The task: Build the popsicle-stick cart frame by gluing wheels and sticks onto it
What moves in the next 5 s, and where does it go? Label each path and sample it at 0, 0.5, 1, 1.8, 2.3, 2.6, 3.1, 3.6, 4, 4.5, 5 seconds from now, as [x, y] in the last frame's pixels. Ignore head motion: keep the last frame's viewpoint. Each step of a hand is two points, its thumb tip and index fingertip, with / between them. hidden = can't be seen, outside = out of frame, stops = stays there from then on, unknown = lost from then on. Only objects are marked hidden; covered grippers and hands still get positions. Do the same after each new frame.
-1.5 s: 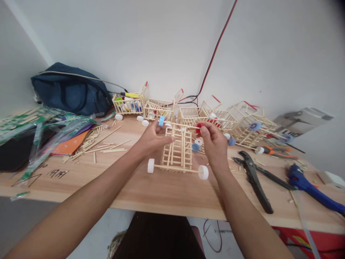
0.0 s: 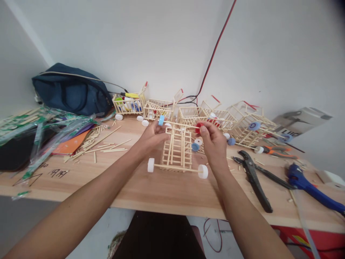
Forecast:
left hand: [170, 137]/[170, 121] [170, 137]/[170, 121] [169, 137]/[170, 122] [165, 119]/[165, 115] stops

